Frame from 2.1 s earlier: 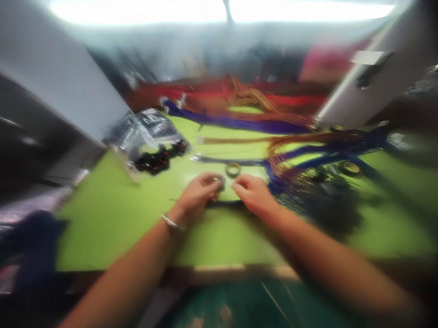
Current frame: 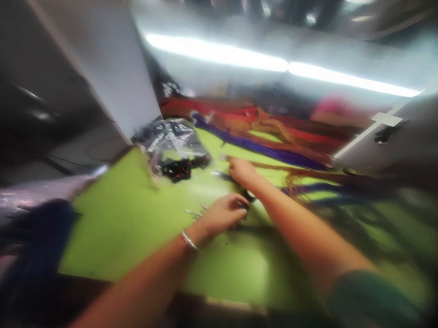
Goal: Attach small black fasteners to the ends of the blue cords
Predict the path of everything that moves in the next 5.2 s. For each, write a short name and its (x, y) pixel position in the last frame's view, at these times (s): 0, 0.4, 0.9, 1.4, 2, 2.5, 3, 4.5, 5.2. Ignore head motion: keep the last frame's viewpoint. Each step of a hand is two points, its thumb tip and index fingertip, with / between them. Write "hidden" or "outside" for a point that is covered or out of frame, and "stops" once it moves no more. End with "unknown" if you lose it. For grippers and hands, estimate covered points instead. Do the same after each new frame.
small black connector: (245, 210) (245, 209) (243, 206) (241, 201) (245, 204) stops
thin brown wire: hidden hidden (266, 168) (295, 206) (294, 207) (295, 209) (296, 210) hidden hidden
left hand: (248, 212)/(248, 206) (248, 212)/(248, 206) (246, 209)/(246, 203) (245, 201)/(242, 193) (248, 205)/(244, 197) stops
right hand: (233, 170)/(231, 171) (232, 164)/(232, 165) (233, 162)/(232, 166) (255, 202)/(254, 208) (254, 206)/(255, 211) (253, 208)/(254, 214) (256, 208)/(256, 210) (257, 208)/(259, 211) (255, 211)/(257, 214)

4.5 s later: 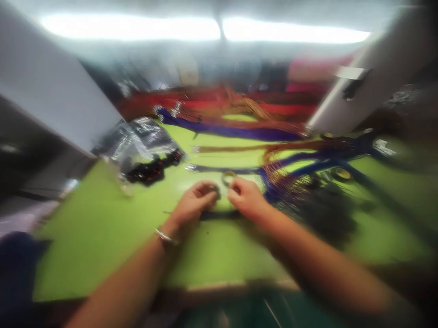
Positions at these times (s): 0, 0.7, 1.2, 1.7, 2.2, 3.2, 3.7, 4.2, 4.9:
small black connector: (216, 193) (218, 193) (217, 193) (217, 196) (218, 195) (216, 192) (217, 195) (220, 197) (207, 187)
left hand: (218, 193)/(216, 186) (218, 193)/(219, 186) (217, 193)/(219, 187) (217, 193)/(223, 187) (217, 193)/(222, 188) (216, 194)/(217, 187) (218, 196)/(218, 189) (220, 197)/(221, 191) (208, 185)/(209, 181)
right hand: (231, 193)/(233, 195) (228, 196)/(230, 199) (228, 195)/(229, 199) (227, 194)/(227, 200) (229, 195)/(229, 200) (229, 195)/(229, 200) (229, 197)/(230, 200) (227, 197)/(227, 201) (205, 157)/(205, 157)

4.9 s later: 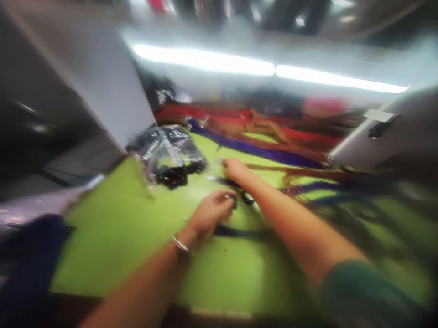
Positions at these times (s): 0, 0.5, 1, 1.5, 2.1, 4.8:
small black connector: (233, 201) (233, 199) (239, 204) (240, 207) (243, 210) hidden
thin brown wire: hidden (291, 193) (297, 201) (296, 204) (296, 207) hidden
left hand: (237, 200)/(235, 195) (236, 201)/(233, 193) (242, 206)/(239, 198) (244, 208)/(241, 201) (246, 213)/(245, 205) (193, 176)/(195, 174)
right hand: (227, 170)/(226, 170) (249, 190)/(246, 195) (252, 203)/(251, 208) (253, 206)/(254, 211) (251, 208)/(253, 214) (272, 220)/(270, 221)

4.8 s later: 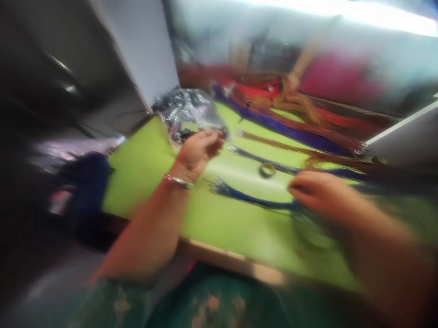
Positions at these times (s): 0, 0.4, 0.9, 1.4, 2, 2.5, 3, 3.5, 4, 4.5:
small black connector: hidden hidden hidden hidden (231, 150) (249, 169) (252, 172) (253, 171) (253, 178) (252, 179)
thin blue wire: hidden hidden (249, 195) (256, 192) (248, 191) (275, 190) (277, 191) (276, 191) hidden hidden
left hand: (218, 136)/(220, 135) (185, 124)/(185, 125) (207, 145)/(209, 144) (207, 148)/(213, 150) (236, 152)/(231, 151) (252, 168)/(257, 163) (257, 171)/(260, 166) (256, 173)/(258, 166) (257, 173)/(259, 176) (258, 175)/(258, 177)
right hand: (289, 191)/(286, 193) (230, 184)/(232, 189) (231, 186)/(230, 189) (242, 176)/(245, 180) (258, 174)/(259, 180) (264, 177)/(263, 183) (265, 178)/(268, 184) (263, 178)/(265, 185) (260, 179)/(259, 184) (259, 182)/(261, 189)

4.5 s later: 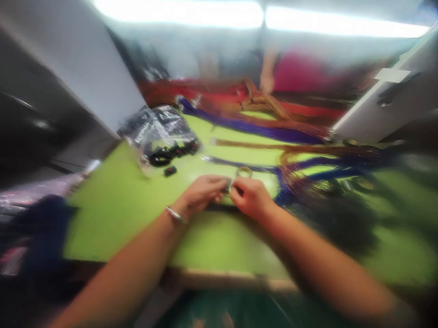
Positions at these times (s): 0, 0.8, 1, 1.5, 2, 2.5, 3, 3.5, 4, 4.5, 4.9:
small black connector: (227, 188) (232, 187) (232, 188) (231, 184) (226, 180) (223, 178) (227, 181) (230, 182) (229, 182) (227, 176) (225, 188)
thin brown wire: hidden hidden hidden hidden (262, 145) (283, 180) (280, 182) (281, 183) (280, 184) (262, 198) (243, 194)
left hand: (229, 183)/(234, 184) (235, 190)/(239, 186) (235, 190)/(239, 185) (233, 188)/(238, 184) (228, 182)/(231, 174) (225, 178)/(229, 169) (228, 183)/(232, 174) (231, 184)/(232, 175) (234, 186)/(234, 177) (232, 181)/(232, 174) (231, 190)/(231, 185)
right hand: (235, 189)/(237, 196) (226, 165)/(224, 166) (224, 163)/(224, 163) (214, 155)/(214, 156) (228, 138)/(227, 145) (240, 181)/(240, 187) (238, 183)/(245, 190) (236, 183)/(241, 189) (238, 184)/(237, 189) (245, 157)/(240, 157) (243, 146)/(247, 146)

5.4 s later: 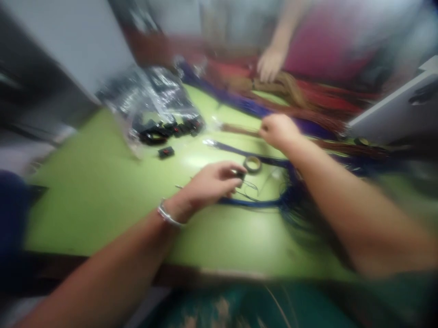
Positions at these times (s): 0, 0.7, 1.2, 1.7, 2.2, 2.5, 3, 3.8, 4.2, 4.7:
small black connector: (240, 178) (239, 176) (238, 172) (245, 171) (243, 173) (243, 174) (245, 177) (247, 178) (280, 163) hidden
thin blue wire: (264, 201) (260, 199) (266, 199) (269, 202) (263, 200) hidden hidden hidden (312, 213) hidden
thin brown wire: hidden (264, 138) (288, 129) (317, 172) (303, 174) (302, 175) (301, 177) (306, 178) hidden hidden
left hand: (245, 181)/(247, 171) (244, 179)/(246, 171) (242, 175)/(243, 165) (249, 174)/(249, 163) (248, 176)/(250, 165) (248, 176)/(249, 165) (250, 179)/(249, 169) (252, 179)/(252, 171) (254, 176)/(253, 167) (253, 183)/(251, 176)
right hand: (260, 129)/(262, 131) (231, 131)/(230, 130) (250, 119)/(247, 120) (266, 163)/(261, 165) (259, 170)/(254, 172) (257, 172)/(252, 173) (255, 174)/(253, 178) (256, 174)/(252, 178) (293, 169)/(286, 167) (367, 215)/(370, 192)

